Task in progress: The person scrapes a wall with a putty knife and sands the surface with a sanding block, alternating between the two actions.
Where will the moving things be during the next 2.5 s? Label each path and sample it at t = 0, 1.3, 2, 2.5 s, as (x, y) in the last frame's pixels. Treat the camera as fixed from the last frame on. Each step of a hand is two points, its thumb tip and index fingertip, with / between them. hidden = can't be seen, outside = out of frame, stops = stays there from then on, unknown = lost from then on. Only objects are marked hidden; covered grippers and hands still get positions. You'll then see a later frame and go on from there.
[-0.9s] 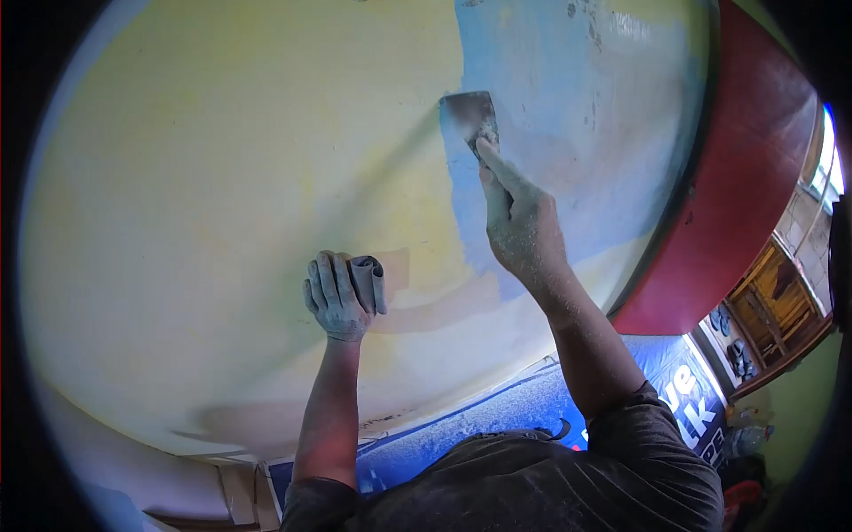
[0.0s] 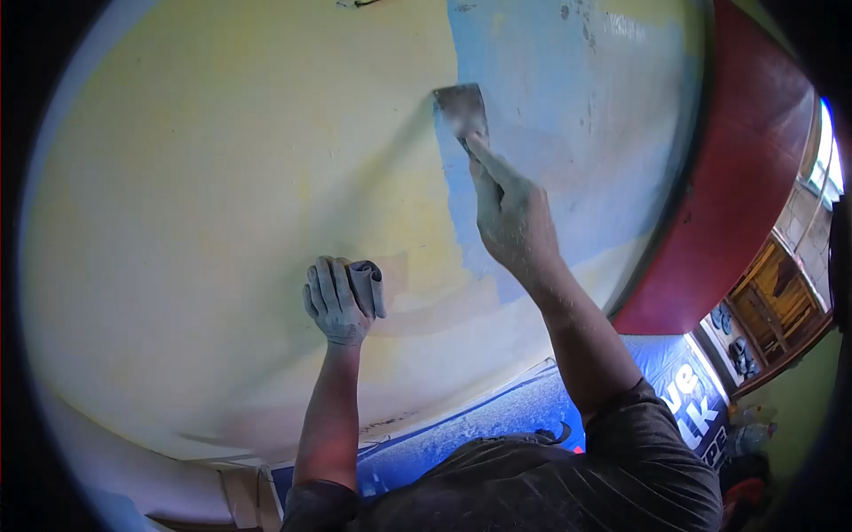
metal putty knife: (465, 116) (473, 120) (480, 120) (485, 116)
right hand: (481, 173)/(474, 141) (491, 168)/(484, 142) (496, 166)/(491, 142) (503, 163)/(496, 139)

